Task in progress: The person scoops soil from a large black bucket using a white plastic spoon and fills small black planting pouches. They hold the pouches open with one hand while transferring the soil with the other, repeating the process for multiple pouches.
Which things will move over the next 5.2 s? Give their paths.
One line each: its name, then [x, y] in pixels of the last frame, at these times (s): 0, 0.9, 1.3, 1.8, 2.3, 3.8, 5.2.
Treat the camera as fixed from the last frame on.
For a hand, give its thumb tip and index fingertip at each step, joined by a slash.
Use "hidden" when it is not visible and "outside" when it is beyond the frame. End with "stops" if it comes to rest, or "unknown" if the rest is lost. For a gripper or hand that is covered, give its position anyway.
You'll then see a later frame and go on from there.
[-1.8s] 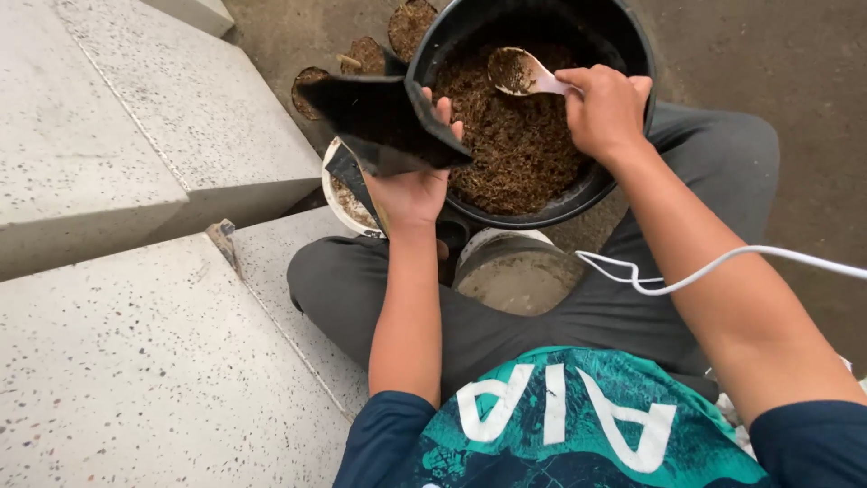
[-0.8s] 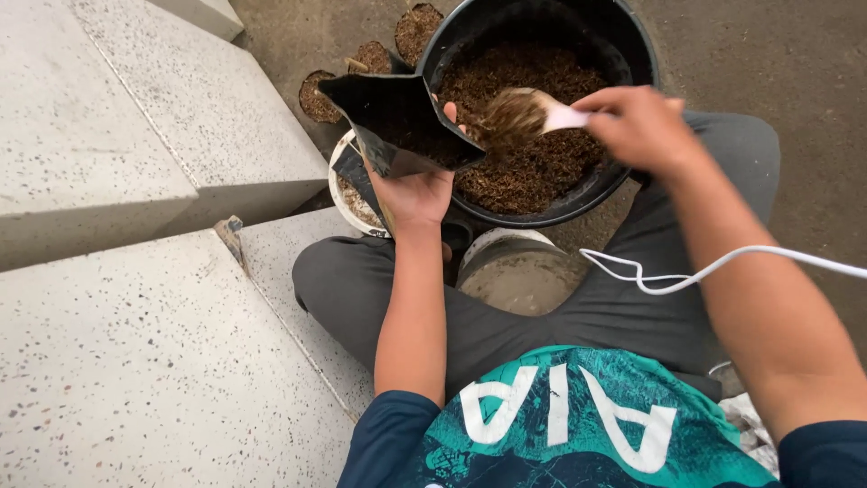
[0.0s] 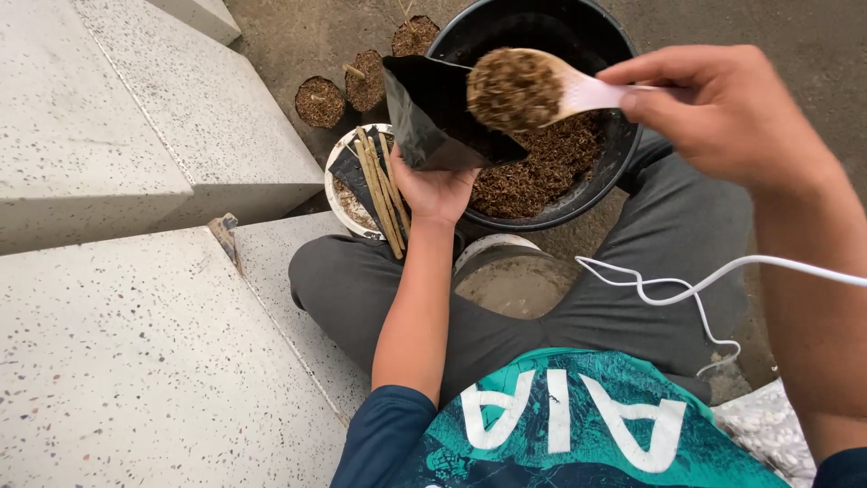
white plastic spoon: [558, 91] [467, 95] [521, 67] [531, 80] [545, 61] [541, 135] [609, 62]
black plastic planting pouch: [442, 119] [458, 119] [482, 81] [524, 83] [536, 77] [534, 63] [534, 63]
left hand: [399, 139]/[439, 112] [400, 133]/[458, 110] [418, 83]/[478, 63] [468, 79]/[464, 89] [495, 74]/[485, 86] [443, 158]/[441, 177] [465, 173]/[447, 151]
right hand: [624, 98]/[601, 80] [526, 98]/[503, 94] [533, 92]/[586, 93] [580, 87]/[588, 100] [599, 77]/[601, 90] [575, 140]/[580, 140] [659, 83]/[641, 62]

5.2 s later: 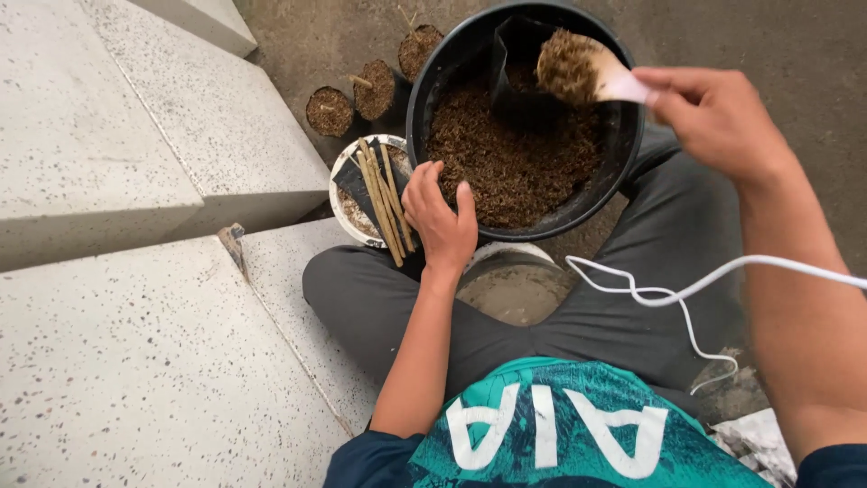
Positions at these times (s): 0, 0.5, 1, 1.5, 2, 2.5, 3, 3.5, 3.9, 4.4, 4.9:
white plastic spoon: [603, 77] [560, 50] [552, 67] [543, 63] [620, 127] [513, 192] [530, 180] [532, 150] [582, 44] [574, 56] [490, 154]
left hand: [461, 186]/[444, 165] [517, 66]/[484, 83] [501, 97]/[485, 105] [485, 97]/[476, 114] [463, 123]/[464, 150] [428, 190]/[433, 183] [427, 194]/[430, 184] [430, 192]/[432, 183] [470, 139]/[462, 131] [435, 153]/[422, 139] [427, 195]/[414, 166]
right hand: [653, 98]/[636, 76] [596, 60]/[591, 63] [592, 71]/[579, 67] [588, 77]/[576, 68] [687, 145]/[675, 131] [553, 207]/[535, 196] [571, 179]/[557, 169] [573, 150]/[562, 145] [632, 48]/[617, 36] [641, 76]/[617, 58] [529, 172]/[507, 162]

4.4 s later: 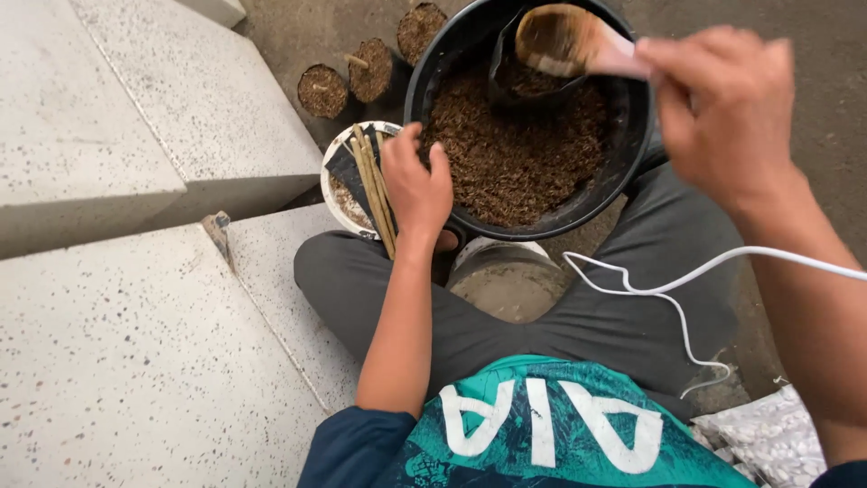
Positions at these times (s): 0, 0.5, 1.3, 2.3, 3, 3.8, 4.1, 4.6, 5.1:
white plastic spoon: [591, 47] [492, 146] [527, 151] [605, 67] [510, 179] [603, 109] [592, 45] [600, 84] [505, 151]
left hand: [436, 144]/[423, 127] [426, 188]/[413, 156] [427, 189]/[415, 160] [474, 88]/[464, 123] [444, 184]/[443, 175] [450, 173]/[448, 166] [494, 91]/[484, 96] [441, 134]/[436, 130] [424, 153]/[420, 135]
right hand: [661, 74]/[637, 53] [532, 166]/[510, 155] [575, 168]/[554, 153] [676, 96]/[653, 72] [556, 189]/[536, 177] [653, 124]/[641, 106] [646, 63]/[623, 48] [662, 110]/[637, 92] [541, 159]/[522, 149]

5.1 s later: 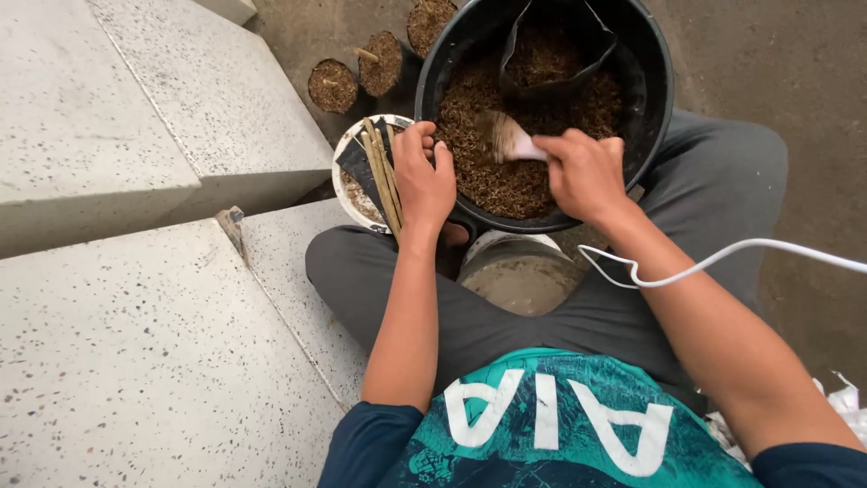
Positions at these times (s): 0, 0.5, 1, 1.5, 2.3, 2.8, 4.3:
white plastic spoon: [516, 141] [551, 136] [572, 42] [559, 69] [574, 124] [593, 95] [570, 140]
black plastic planting pouch: [554, 54] [554, 54] [559, 42] [548, 68] [556, 123] [556, 119] [564, 116]
left hand: [434, 145]/[430, 126] [434, 143]/[429, 126] [512, 52]/[487, 67] [500, 90]/[494, 116] [504, 155]/[499, 183] [511, 150]/[506, 179] [531, 96]/[517, 102]
right hand: [554, 148]/[534, 139] [606, 154]/[584, 138] [606, 51]/[614, 57] [594, 78]/[585, 63] [621, 135]/[604, 133] [625, 109]/[622, 124] [607, 156]/[591, 126]

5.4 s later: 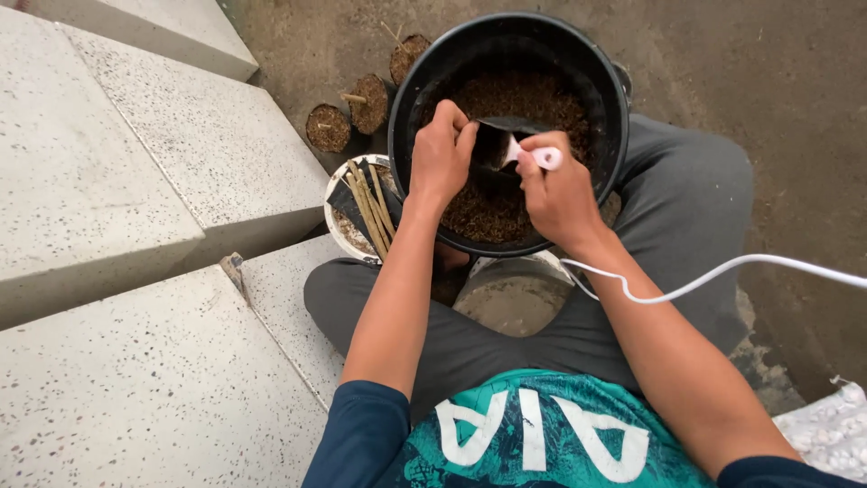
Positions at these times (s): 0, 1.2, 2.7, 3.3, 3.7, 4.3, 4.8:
white plastic spoon: [516, 150] [518, 151] [538, 120] [527, 141] [545, 134] [547, 137] [521, 110]
black plastic planting pouch: [500, 153] [509, 132] [516, 133] [520, 133] [517, 130] [513, 131] [492, 135]
left hand: [468, 124]/[463, 132] [500, 104]/[478, 119] [488, 100]/[488, 104] [486, 96]/[487, 109] [484, 97]/[484, 115] [511, 88]/[503, 99] [459, 133]/[442, 149]
right hand: [528, 153]/[528, 147] [552, 192]/[519, 172] [558, 135]/[547, 130] [536, 154]/[529, 141] [569, 136]/[558, 132] [560, 136]/[546, 134] [523, 108]/[517, 118]

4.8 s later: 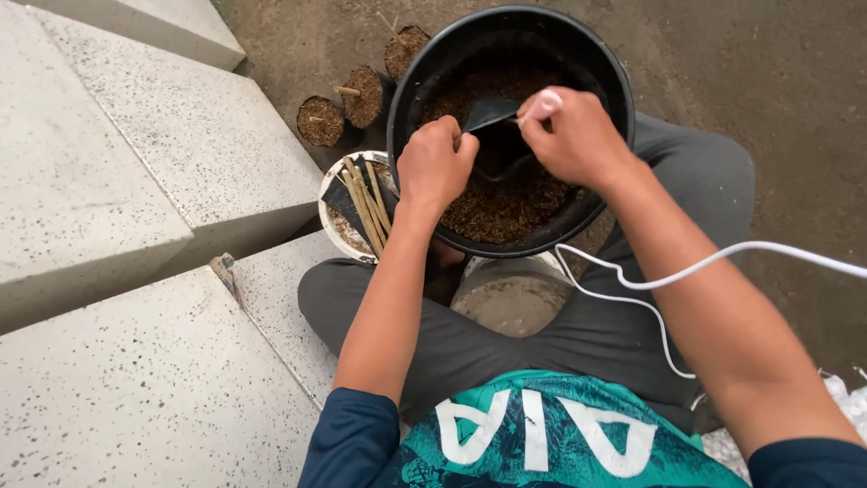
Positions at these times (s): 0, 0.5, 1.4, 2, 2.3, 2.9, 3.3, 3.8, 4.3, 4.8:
white plastic spoon: [528, 115] [556, 126] [521, 120] [528, 133] [537, 138] [533, 116] [512, 129] [525, 136] [551, 135] [545, 136]
black plastic planting pouch: [497, 140] [517, 122] [498, 133] [502, 134] [509, 128] [500, 126] [496, 122] [496, 129] [506, 123] [507, 126]
left hand: [463, 137]/[446, 153] [492, 101]/[475, 113] [468, 99]/[456, 128] [467, 100]/[459, 127] [475, 108]/[466, 77] [477, 85]/[462, 101] [476, 88]/[465, 103] [470, 87]/[458, 104] [481, 88]/[472, 82] [489, 78]/[472, 91]
right hand: [531, 114]/[524, 123] [565, 126]/[560, 118] [530, 122]/[530, 116] [538, 126]/[531, 125] [545, 135]/[548, 125] [534, 110]/[543, 120] [508, 129]/[519, 142] [524, 129]/[536, 146] [569, 125]/[577, 139] [557, 132]/[545, 126]

